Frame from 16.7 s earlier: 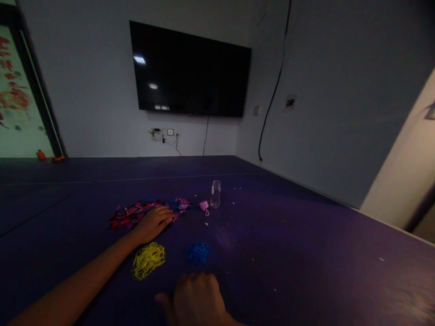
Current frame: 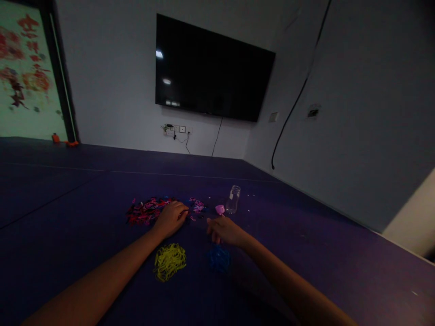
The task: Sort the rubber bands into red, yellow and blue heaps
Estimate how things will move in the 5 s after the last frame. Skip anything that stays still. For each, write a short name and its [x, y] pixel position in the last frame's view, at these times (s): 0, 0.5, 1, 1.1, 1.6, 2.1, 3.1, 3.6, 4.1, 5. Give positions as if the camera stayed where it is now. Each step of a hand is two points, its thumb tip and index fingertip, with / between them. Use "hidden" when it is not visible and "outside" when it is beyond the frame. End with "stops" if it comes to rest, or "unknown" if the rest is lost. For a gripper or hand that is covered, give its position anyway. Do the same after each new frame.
left hand: [188, 211]/[190, 212] [188, 212]/[190, 214] [194, 222]/[201, 213] [194, 222]/[200, 214] [188, 214]/[187, 213] [194, 222]/[198, 215] [191, 218]/[192, 215] [191, 218]/[191, 215] unknown
right hand: [206, 220]/[207, 237] [211, 201]/[206, 200] [207, 206]/[203, 206] [206, 207]/[202, 206] [202, 207]/[195, 205] [202, 206]/[196, 206] [197, 209]/[197, 209] [198, 208]/[197, 208] [199, 202]/[198, 203] [210, 241]/[209, 239]

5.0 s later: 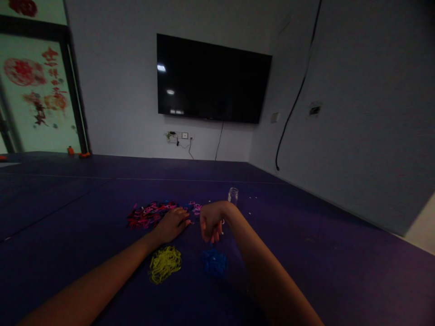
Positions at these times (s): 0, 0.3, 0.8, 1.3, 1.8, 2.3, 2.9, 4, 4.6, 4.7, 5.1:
left hand: [189, 222]/[191, 218] [190, 222]/[190, 218] [186, 217]/[187, 215] [169, 205]/[169, 197] [165, 205]/[171, 202] [163, 206]/[169, 205] [157, 201]/[164, 197] [185, 211]/[189, 208] [183, 211]/[189, 211] [183, 210]/[189, 211] [188, 202]/[193, 207]
right hand: [207, 244]/[207, 243] [206, 245]/[204, 240] [198, 205]/[197, 208] [201, 212]/[194, 209] [201, 211]/[196, 209] [201, 211]/[198, 211] [201, 212]/[198, 212] [199, 212]/[194, 211] [199, 212]/[195, 212] [199, 212]/[195, 211] [203, 206]/[196, 200]

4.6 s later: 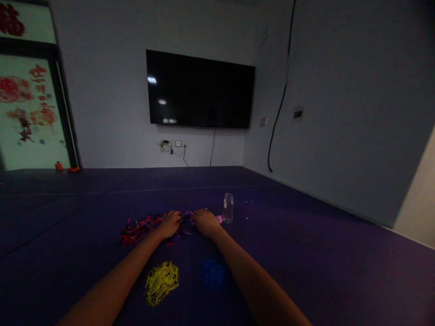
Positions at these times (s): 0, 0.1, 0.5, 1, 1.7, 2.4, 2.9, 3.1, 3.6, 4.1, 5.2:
left hand: [180, 221]/[186, 221] [180, 221]/[186, 221] [185, 212]/[190, 216] [204, 263]/[214, 266] [206, 271]/[216, 270] [177, 278]/[188, 271] [173, 290]/[175, 254] [171, 294]/[176, 256] [173, 298]/[179, 261] [171, 298]/[177, 262] [152, 256]/[162, 247]
right hand: [196, 221]/[193, 221] [196, 221]/[193, 221] [200, 215]/[192, 209] [222, 234]/[213, 231] [217, 254]/[209, 242] [219, 263]/[205, 258] [205, 303]/[195, 275] [209, 293]/[198, 272] [210, 299]/[201, 263] [226, 292]/[207, 248] [226, 258]/[217, 239]

